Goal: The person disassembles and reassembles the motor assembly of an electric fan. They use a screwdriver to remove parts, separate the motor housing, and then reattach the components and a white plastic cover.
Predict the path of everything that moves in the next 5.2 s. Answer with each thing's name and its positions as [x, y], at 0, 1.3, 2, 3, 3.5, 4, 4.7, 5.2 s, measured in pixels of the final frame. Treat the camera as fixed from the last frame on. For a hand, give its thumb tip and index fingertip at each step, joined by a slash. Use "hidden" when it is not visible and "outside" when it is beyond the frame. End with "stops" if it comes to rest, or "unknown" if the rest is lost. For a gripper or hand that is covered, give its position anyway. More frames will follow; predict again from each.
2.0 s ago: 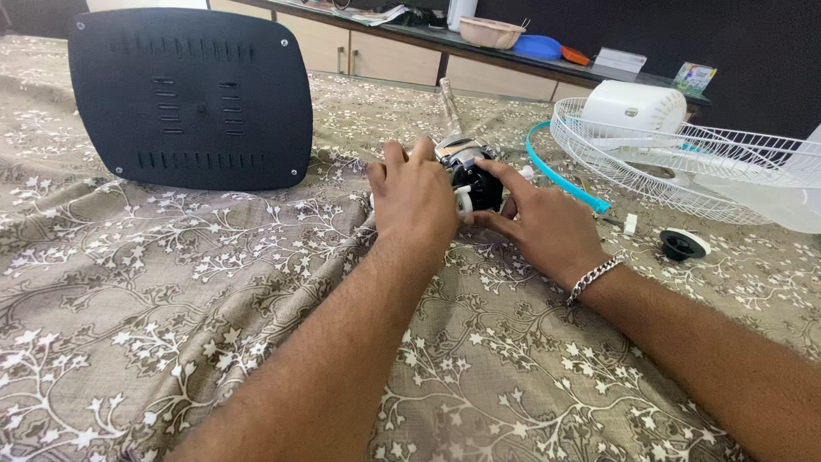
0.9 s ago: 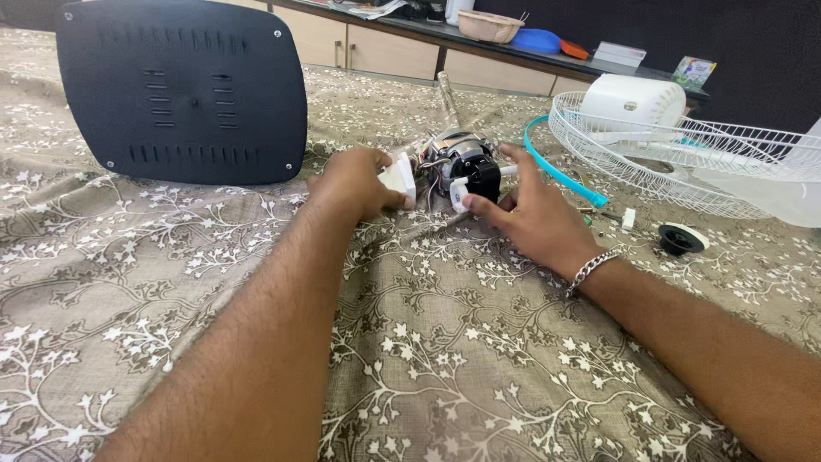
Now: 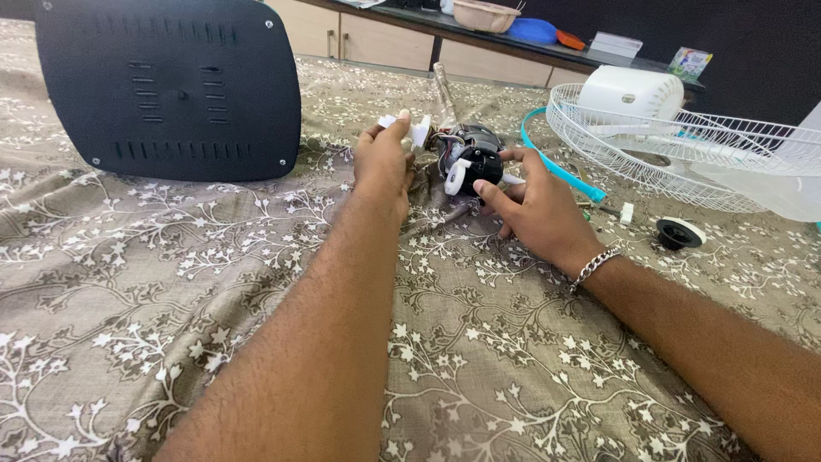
fan motor assembly with white bracket: [467, 155] [479, 163] [492, 151] [496, 140] [494, 134] [472, 118] [480, 150] [483, 157]
left hand: [404, 120]/[393, 126] [400, 135]/[414, 150] [444, 134]/[430, 138] [451, 125]/[432, 120] [516, 158]/[468, 85] [483, 160]/[456, 67] [473, 195]/[488, 114] [478, 203]/[495, 126]
right hand: [480, 186]/[501, 159] [474, 194]/[521, 159] [525, 144]/[512, 167] [534, 137]/[519, 153] [551, 131]/[502, 160] [580, 122]/[544, 138] [504, 172]/[503, 134] [504, 173]/[506, 141]

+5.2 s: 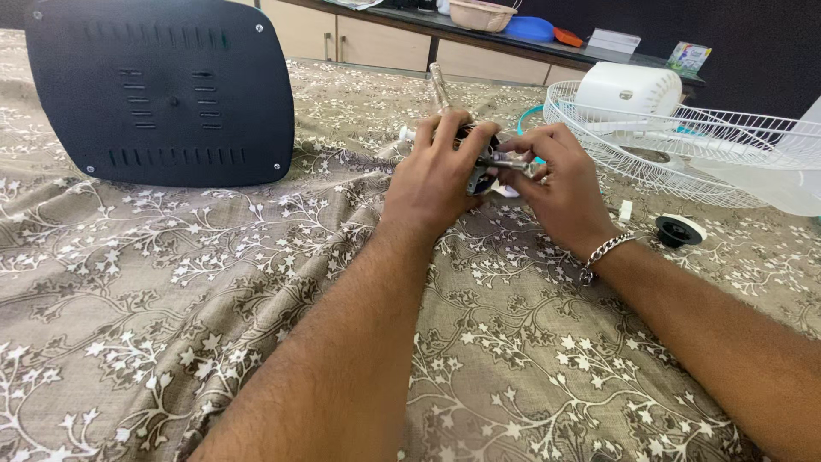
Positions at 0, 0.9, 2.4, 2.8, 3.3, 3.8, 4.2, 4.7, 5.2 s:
fan motor assembly with white bracket: [480, 159] [487, 169] [476, 155] [475, 156] [476, 156] [478, 149] [469, 150] [462, 155] [465, 159]
round white slotted motor cover: hidden hidden [636, 127] [636, 127] [640, 127] [654, 45] [532, 134] [494, 148] [450, 135]
left hand: [476, 205]/[492, 128] [480, 209]/[501, 135] [485, 195]/[487, 125] [471, 205]/[480, 122] [470, 201]/[465, 116] [477, 191]/[457, 113] [493, 196]/[456, 109] [498, 185]/[452, 112] [472, 164]/[431, 115]
right hand: [501, 175]/[503, 143] [515, 158]/[517, 151] [654, 88]/[656, 76] [672, 132]/[662, 114] [657, 135]/[659, 132] [725, 4]/[700, 8] [558, 83]/[532, 82] [530, 108]/[519, 111] [531, 139]/[507, 140]

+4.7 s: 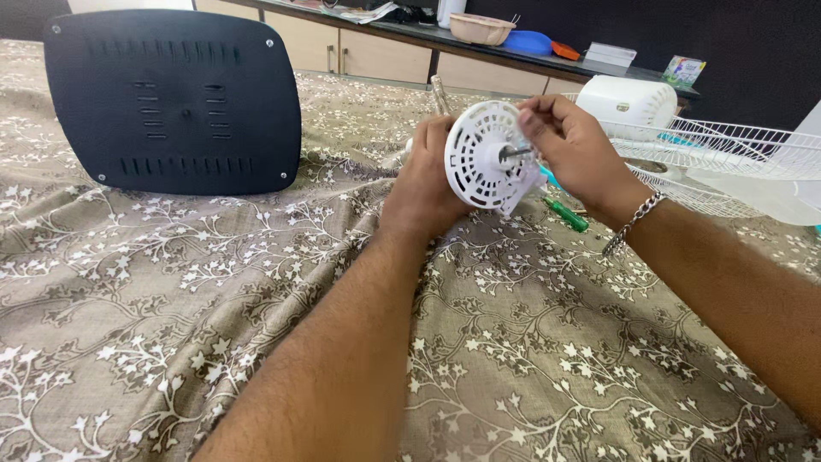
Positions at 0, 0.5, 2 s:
round white slotted motor cover: [493, 155] [449, 142] [464, 118]
left hand: [497, 191]/[452, 119] [471, 170]/[430, 122] [446, 162]/[418, 117]
right hand: [528, 115]/[517, 118] [530, 146]/[506, 147] [505, 163]/[489, 129]

